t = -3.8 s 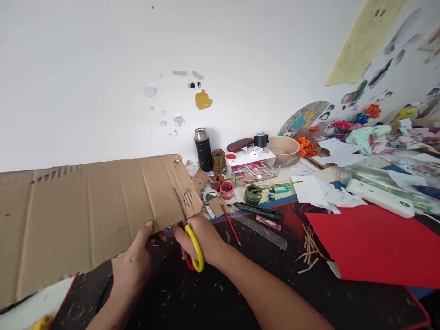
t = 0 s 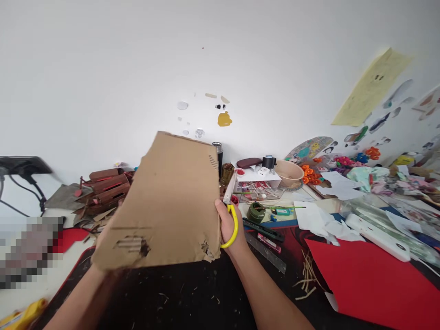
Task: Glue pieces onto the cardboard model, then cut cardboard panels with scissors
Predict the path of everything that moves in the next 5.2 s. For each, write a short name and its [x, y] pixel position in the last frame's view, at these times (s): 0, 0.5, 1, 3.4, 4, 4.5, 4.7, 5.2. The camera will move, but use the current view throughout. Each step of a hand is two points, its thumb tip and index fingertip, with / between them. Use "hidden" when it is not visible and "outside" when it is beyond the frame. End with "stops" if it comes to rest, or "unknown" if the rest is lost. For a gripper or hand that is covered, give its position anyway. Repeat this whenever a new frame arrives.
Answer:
brown cardboard panel: [173, 202] [178, 194] [184, 186] [156, 183] [180, 211] [206, 187] [200, 180] [153, 172]
scissors with yellow and red handles: [228, 211] [229, 212] [227, 212] [223, 211] [233, 209] [247, 208] [235, 209] [192, 242]
right hand: [216, 198]/[211, 202] [218, 200]/[211, 200] [214, 202]/[212, 206] [220, 197]/[210, 219] [221, 196]/[213, 193] [238, 193]/[235, 188] [225, 196]/[223, 203] [176, 233]/[174, 233]

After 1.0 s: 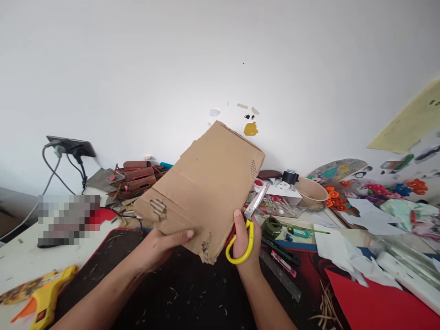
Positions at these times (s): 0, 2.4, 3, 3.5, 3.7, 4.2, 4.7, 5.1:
brown cardboard panel: [208, 188] [184, 181] [202, 212] [228, 193] [224, 185] [181, 170] [176, 164] [177, 166]
scissors with yellow and red handles: [246, 222] [243, 220] [253, 220] [267, 222] [255, 220] [209, 244] [192, 252] [195, 253]
left hand: [192, 230]/[195, 216] [163, 196]/[164, 193] unknown
right hand: [235, 209]/[231, 212] [241, 205]/[227, 225] [243, 204]/[233, 200] [261, 205]/[256, 199] [248, 205]/[242, 212] [198, 232]/[191, 232] [180, 273]/[174, 245] [181, 259]/[176, 248]

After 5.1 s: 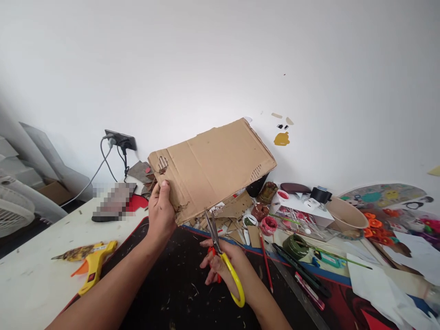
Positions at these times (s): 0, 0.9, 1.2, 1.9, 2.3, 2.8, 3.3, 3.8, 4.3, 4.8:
brown cardboard panel: [210, 168] [224, 178] [225, 181] [225, 181] [225, 183] [224, 184] stops
left hand: [169, 178]/[172, 180] [177, 183]/[181, 184] [179, 185]/[184, 186] [180, 185]/[186, 185] [183, 185]/[187, 187] [184, 185]/[187, 188] [185, 185]/[188, 188] [185, 185]/[187, 189] [187, 187]/[189, 191] [188, 188]/[191, 189]
right hand: [208, 257]/[199, 245] [199, 258]/[196, 252] [200, 256]/[198, 253] [198, 254]/[201, 257] [203, 251]/[205, 260] [205, 251]/[208, 263] [206, 253]/[207, 260] [203, 253]/[206, 261] [194, 266]/[202, 256] [202, 251]/[206, 258]

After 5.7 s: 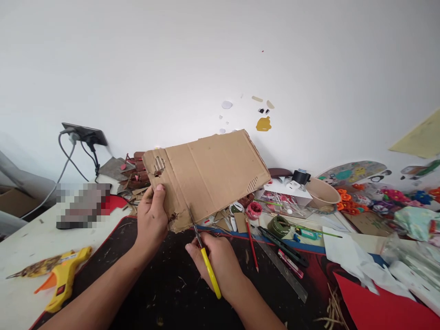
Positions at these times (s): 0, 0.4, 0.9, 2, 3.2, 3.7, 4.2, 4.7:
right hand: [188, 246]/[191, 251] [181, 256]/[189, 247] [188, 245]/[191, 249] [178, 261]/[188, 244] [194, 244]/[195, 250] [189, 248]/[192, 250] [181, 258]/[190, 245] [183, 254]/[190, 246]

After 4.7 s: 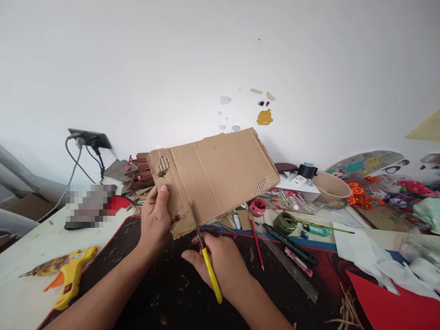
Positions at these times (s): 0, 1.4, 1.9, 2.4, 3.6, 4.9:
right hand: [185, 251]/[193, 243] [186, 253]/[189, 245] [183, 251]/[189, 243] [173, 273]/[187, 244] [178, 258]/[188, 243] [195, 241]/[200, 251]

